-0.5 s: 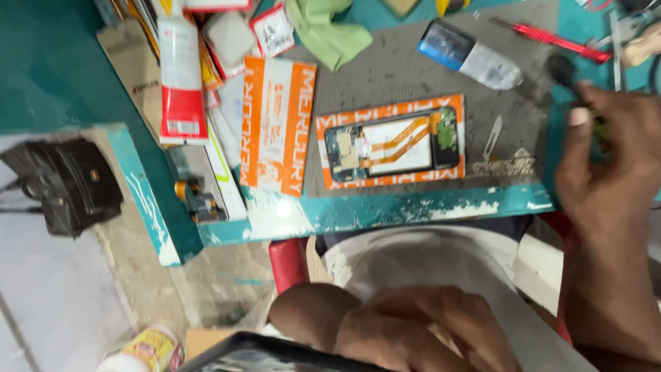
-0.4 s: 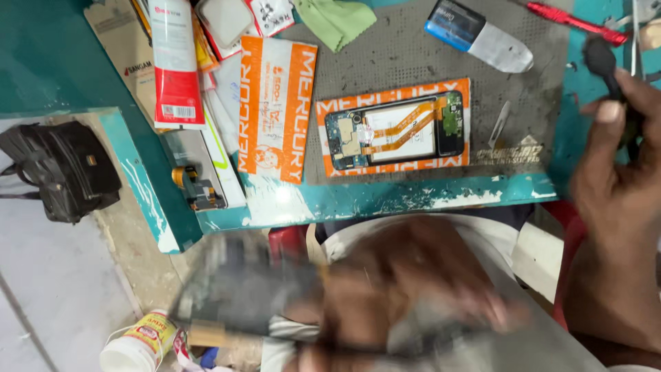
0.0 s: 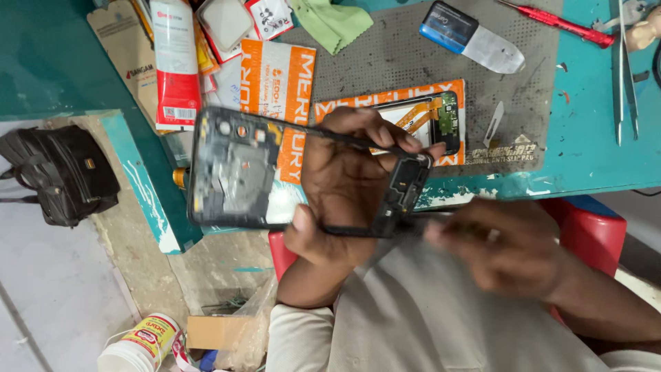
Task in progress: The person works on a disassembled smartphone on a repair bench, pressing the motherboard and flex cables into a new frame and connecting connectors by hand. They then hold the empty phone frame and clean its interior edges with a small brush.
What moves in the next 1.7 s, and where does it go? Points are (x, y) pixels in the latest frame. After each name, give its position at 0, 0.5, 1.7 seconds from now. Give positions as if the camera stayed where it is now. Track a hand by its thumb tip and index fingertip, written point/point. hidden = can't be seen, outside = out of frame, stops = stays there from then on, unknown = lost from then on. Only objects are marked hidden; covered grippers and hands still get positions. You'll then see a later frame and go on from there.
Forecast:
empty black phone frame: (308, 173) (281, 233) (156, 247)
small black and green brush: (439, 225) (444, 173) (616, 54)
left hand: (300, 214)/(370, 142) (296, 266)/(323, 137) (103, 267)/(214, 168)
right hand: (472, 224)/(454, 216) (449, 188)/(440, 178) (609, 93)/(617, 79)

